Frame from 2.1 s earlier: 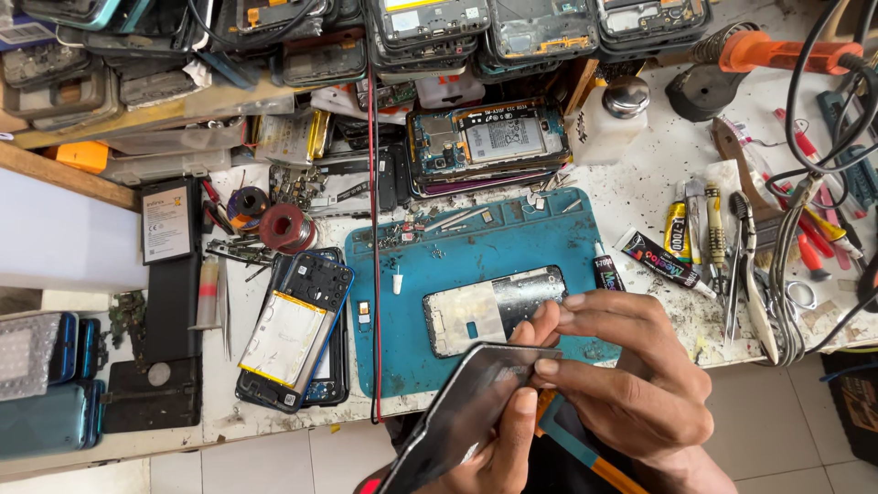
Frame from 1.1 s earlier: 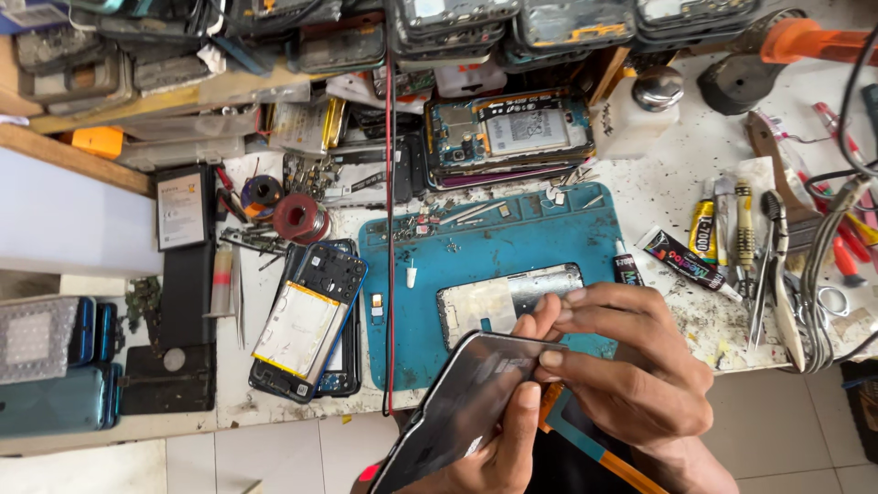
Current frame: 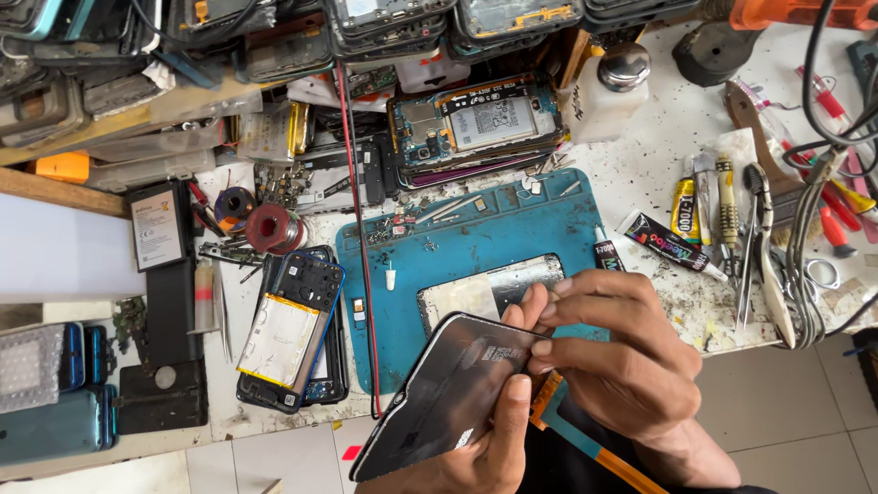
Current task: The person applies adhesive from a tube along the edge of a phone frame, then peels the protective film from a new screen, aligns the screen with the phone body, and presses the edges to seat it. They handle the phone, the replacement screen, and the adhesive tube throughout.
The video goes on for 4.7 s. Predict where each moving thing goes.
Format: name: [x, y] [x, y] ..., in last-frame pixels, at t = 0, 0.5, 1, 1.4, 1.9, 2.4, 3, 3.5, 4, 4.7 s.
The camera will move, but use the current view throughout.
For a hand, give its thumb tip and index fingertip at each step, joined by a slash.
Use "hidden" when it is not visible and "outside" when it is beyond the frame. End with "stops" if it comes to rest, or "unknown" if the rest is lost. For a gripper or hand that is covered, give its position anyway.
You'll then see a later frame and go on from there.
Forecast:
replacement phone screen with flex cable: [446, 394] [452, 397] [449, 379] [451, 393] [428, 361] [419, 369] [425, 351] [422, 327] [431, 321] [349, 295]
red translucent protective film: hidden hidden hidden hidden [512, 352] [476, 371] [498, 409] [496, 453] [591, 454] [747, 194]
left hand: [510, 372]/[508, 309] [512, 369]/[514, 302] [517, 356]/[519, 291] [510, 377]/[521, 313] [493, 361]/[497, 284] [461, 353]/[469, 306] [369, 442]/[481, 304] [340, 366]/[493, 297] [346, 336]/[498, 304] [290, 348]/[376, 243]
right hand: [525, 342]/[548, 334] [530, 332]/[544, 322] [525, 328]/[549, 316] [538, 318]/[551, 325] [532, 344]/[544, 342] [514, 348]/[511, 331] [526, 382]/[534, 380] [534, 411]/[546, 403] [567, 382]/[595, 390] [792, 244]/[777, 217]

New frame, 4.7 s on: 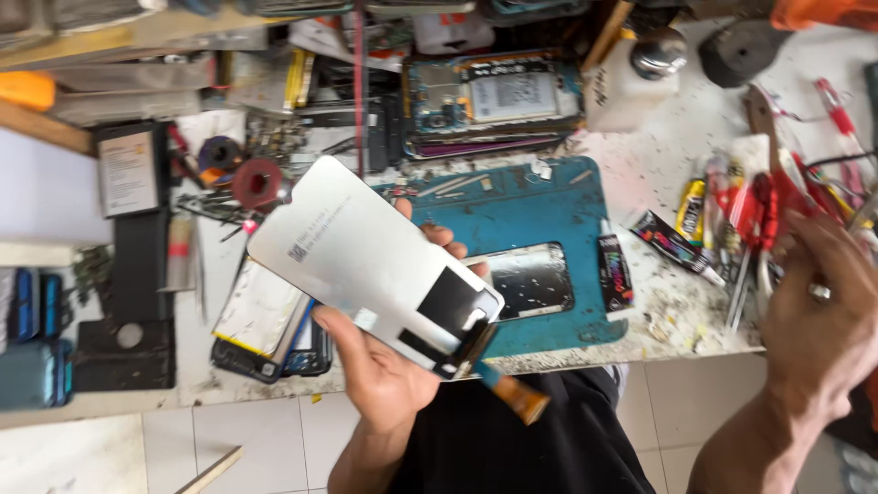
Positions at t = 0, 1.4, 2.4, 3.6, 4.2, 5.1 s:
replacement phone screen with flex cable: [373, 265] [720, 370] [524, 390] [447, 307] [439, 328] [592, 352]
red translucent protective film: [771, 203] [761, 238] stops
black adhesive tube with white nozzle: [615, 270] [615, 270] [615, 270] [615, 270] [623, 264] [763, 382]
left hand: [312, 314]/[402, 212] outside/[616, 342] [494, 389]/[515, 282] [397, 331]/[478, 267] [410, 365]/[479, 290] [540, 355]/[617, 342]
right hand: [805, 256]/[795, 229] [768, 474]/[776, 294] [598, 340]/[562, 270] [698, 268]/[707, 239] [609, 278]/[640, 247] [797, 392]/[745, 361]

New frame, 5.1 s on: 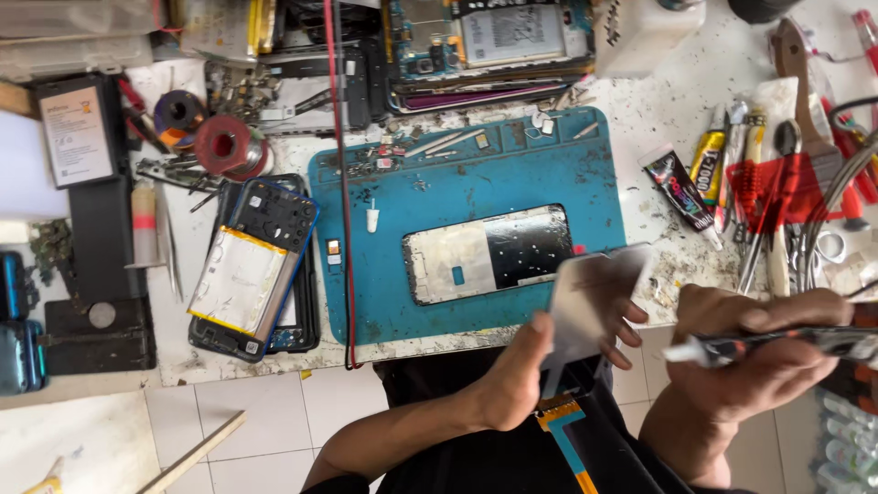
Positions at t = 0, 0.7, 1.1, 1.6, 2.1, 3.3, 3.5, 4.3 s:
replacement phone screen with flex cable: [587, 316] [562, 344] [559, 344] [560, 344] [559, 344] [556, 323] [557, 324] [562, 338]
black adhesive tube with white nozzle: [775, 344] [664, 349] [655, 336] [646, 341] [647, 338] [635, 346] [631, 347] [657, 334]
left hand: [529, 321]/[615, 304] [513, 385]/[527, 331] [519, 386]/[532, 331] [517, 351]/[588, 336] [516, 348]/[581, 334] [493, 342]/[510, 313] [496, 354]/[502, 309] [500, 387]/[502, 343]
right hand: [816, 357]/[755, 322] [667, 357]/[634, 298] [639, 339]/[629, 287] [623, 336]/[621, 294] [640, 337]/[626, 291] [608, 350]/[601, 300] [606, 358]/[594, 303] [611, 308]/[639, 284]

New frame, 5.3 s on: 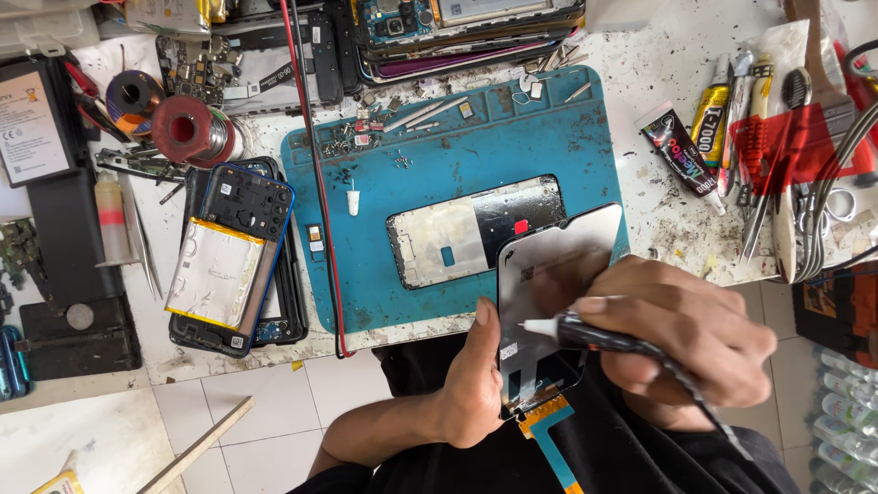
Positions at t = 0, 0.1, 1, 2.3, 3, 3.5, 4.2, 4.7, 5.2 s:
replacement phone screen with flex cable: [551, 309] [552, 309] [551, 308] [543, 305] [517, 288] [516, 291] [516, 271] [470, 258] [446, 255]
black adhesive tube with white nozzle: [638, 349] [629, 351] [616, 361] [606, 384] [618, 434] [601, 458] [593, 431] [677, 379] [657, 381]
left hand: [478, 315]/[544, 313] [483, 311]/[542, 322] [480, 304]/[538, 291] [474, 288]/[565, 285] [430, 265]/[563, 235] [429, 268]/[559, 230] [427, 241]/[561, 215] [379, 235]/[518, 207] [352, 244]/[491, 205]
right hand: [612, 351]/[604, 292] [604, 364]/[593, 299] [581, 364]/[580, 310] [567, 396]/[559, 335] [610, 465]/[569, 395] [572, 479]/[551, 413] [558, 446]/[542, 386] [650, 351]/[652, 328] [638, 382]/[630, 342]

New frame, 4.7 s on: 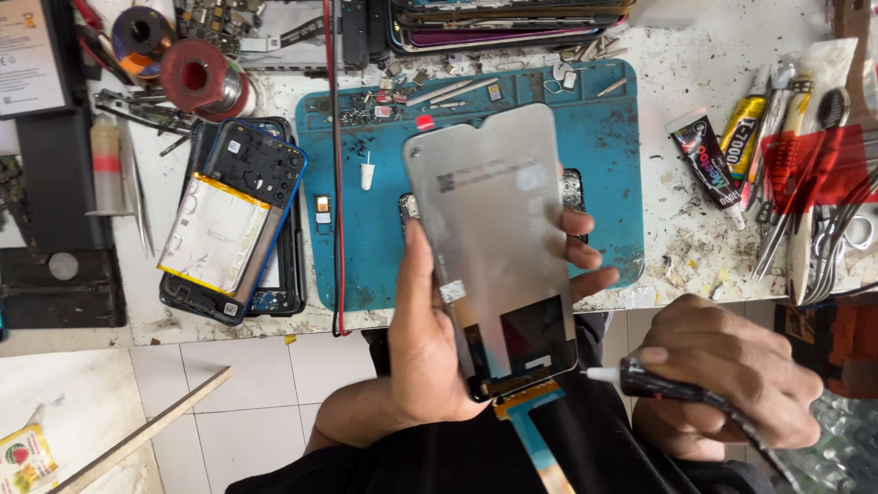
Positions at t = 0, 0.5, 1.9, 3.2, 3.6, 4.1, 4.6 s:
replacement phone screen with flex cable: [494, 250] [472, 245] [475, 249] [528, 309] stops
black adhesive tube with white nozzle: [693, 394] [670, 393] [664, 384] [690, 351] [678, 350] stops
left hand: [402, 216]/[549, 203] [375, 222]/[524, 198] [384, 228]/[525, 205] [451, 270]/[582, 232] stops
right hand: [667, 363]/[672, 340] [650, 393]/[644, 352] [641, 378]/[643, 344] [645, 340]/[667, 310] [642, 343]/[658, 306] stops

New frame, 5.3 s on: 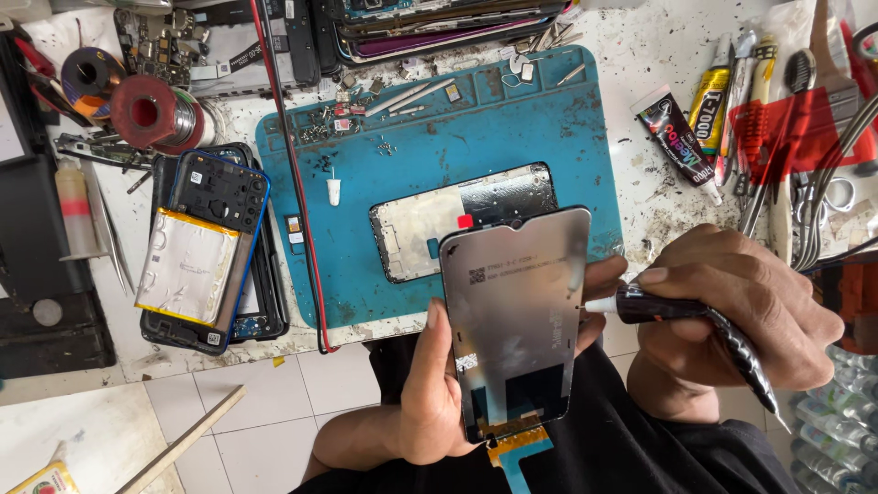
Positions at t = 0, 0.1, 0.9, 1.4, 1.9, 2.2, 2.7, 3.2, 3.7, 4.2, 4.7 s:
replacement phone screen with flex cable: [514, 322] [517, 322] [519, 320] [515, 317] [535, 341] [539, 345] [539, 342] [540, 341] [544, 344] [547, 341] [467, 258]
black adhesive tube with white nozzle: [697, 310] [694, 308] [696, 309] [684, 317] [753, 286] [762, 283] [764, 283] [757, 280] [751, 288] [757, 286] [794, 142]
left hand: [431, 294]/[562, 246] [431, 291]/[563, 253] [433, 291]/[572, 245] [430, 288]/[572, 244] [455, 308]/[596, 281] [458, 313]/[602, 285] [463, 312]/[601, 285] [460, 316]/[604, 284] [465, 319]/[608, 286] [467, 311]/[614, 285] [384, 217]/[534, 202]
right hand: [651, 303]/[671, 265] [647, 302]/[667, 264] [642, 303]/[669, 264] [634, 307]/[657, 264] [693, 265]/[726, 242] [716, 270]/[734, 231] [737, 258]/[737, 220] [719, 255]/[736, 231] [706, 258]/[734, 242] [727, 274]/[743, 243] [811, 156]/[767, 147]

